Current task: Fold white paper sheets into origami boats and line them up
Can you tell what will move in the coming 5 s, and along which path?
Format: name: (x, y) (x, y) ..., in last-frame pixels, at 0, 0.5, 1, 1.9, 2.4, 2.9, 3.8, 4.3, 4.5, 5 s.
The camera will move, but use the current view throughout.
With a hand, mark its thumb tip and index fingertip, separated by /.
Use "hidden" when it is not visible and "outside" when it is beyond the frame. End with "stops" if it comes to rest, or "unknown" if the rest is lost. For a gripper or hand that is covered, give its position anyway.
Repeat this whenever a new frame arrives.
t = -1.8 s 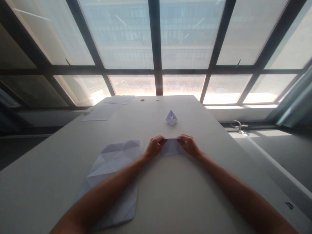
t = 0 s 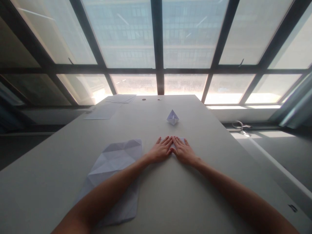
left hand: (174, 149)/(175, 139) (172, 150)/(169, 139) (172, 150)/(166, 137) (173, 151)/(174, 146) (172, 146)/(174, 144) (169, 142)/(170, 137) (169, 144)/(171, 144) (172, 150)/(176, 142) (173, 150)/(176, 140) (173, 150)/(169, 138)
right hand: (171, 148)/(172, 138) (179, 143)/(183, 136) (181, 141)/(180, 133) (177, 145)/(173, 143) (173, 152)/(170, 145) (178, 147)/(175, 147) (184, 136)/(183, 132) (181, 143)/(176, 136) (174, 147)/(172, 138) (178, 144)/(179, 135)

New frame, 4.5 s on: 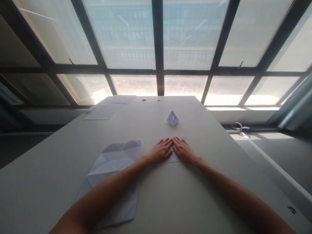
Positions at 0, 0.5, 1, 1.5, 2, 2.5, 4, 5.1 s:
left hand: (173, 151)/(175, 141) (173, 151)/(168, 139) (171, 149)/(166, 137) (170, 148)/(171, 138) (174, 153)/(176, 141) (174, 153)/(175, 142) (172, 150)/(171, 138) (172, 151)/(173, 141)
right hand: (174, 148)/(172, 139) (178, 145)/(179, 136) (180, 143)/(182, 135) (180, 143)/(182, 135) (174, 147)/(172, 138) (177, 144)/(178, 136) (182, 139)/(178, 134) (175, 150)/(172, 143)

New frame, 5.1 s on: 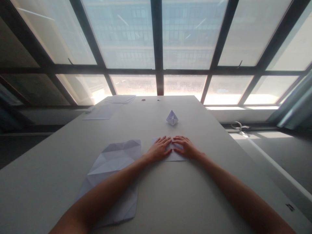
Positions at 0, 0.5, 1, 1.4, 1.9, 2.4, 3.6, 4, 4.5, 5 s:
right hand: (175, 149)/(172, 143) (180, 143)/(175, 139) (176, 146)/(175, 140) (174, 149)/(170, 144) (168, 152)/(170, 141) (181, 143)/(180, 134) (175, 147)/(172, 142) (178, 148)/(176, 144) (170, 152)/(166, 144) (171, 150)/(167, 148)

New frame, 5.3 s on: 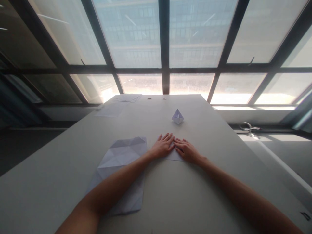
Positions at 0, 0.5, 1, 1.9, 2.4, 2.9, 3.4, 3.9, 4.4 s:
left hand: (175, 145)/(175, 137) (167, 139)/(164, 131) (167, 140)/(166, 132) (176, 146)/(180, 140) (177, 148)/(181, 143) (176, 148)/(178, 138) (176, 147)/(168, 135) (175, 147)/(177, 139) (175, 147)/(179, 141)
right hand: (177, 149)/(171, 143) (179, 146)/(175, 144) (181, 144)/(177, 143) (180, 144)/(175, 141) (180, 144)/(176, 142) (179, 145)/(176, 137) (179, 144)/(180, 136) (179, 145)/(180, 136) (184, 142)/(184, 134)

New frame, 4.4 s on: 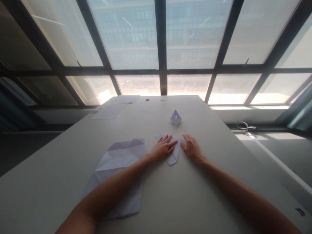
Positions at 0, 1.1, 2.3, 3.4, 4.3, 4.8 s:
right hand: (182, 142)/(182, 135) (177, 146)/(177, 137) (179, 146)/(177, 146) (177, 146)/(176, 146) (182, 144)/(178, 146) (179, 145)/(177, 147)

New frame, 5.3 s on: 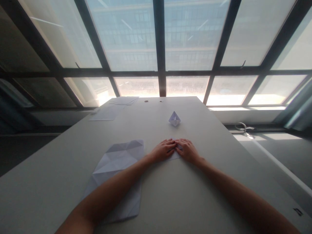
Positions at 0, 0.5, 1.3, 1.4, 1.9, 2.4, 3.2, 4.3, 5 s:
right hand: (176, 148)/(174, 142) (176, 148)/(174, 143) (178, 147)/(174, 144) (179, 147)/(174, 143) (177, 148)/(174, 143) (182, 144)/(182, 139) (191, 141)/(187, 135) (177, 147)/(175, 146) (177, 150)/(176, 147)

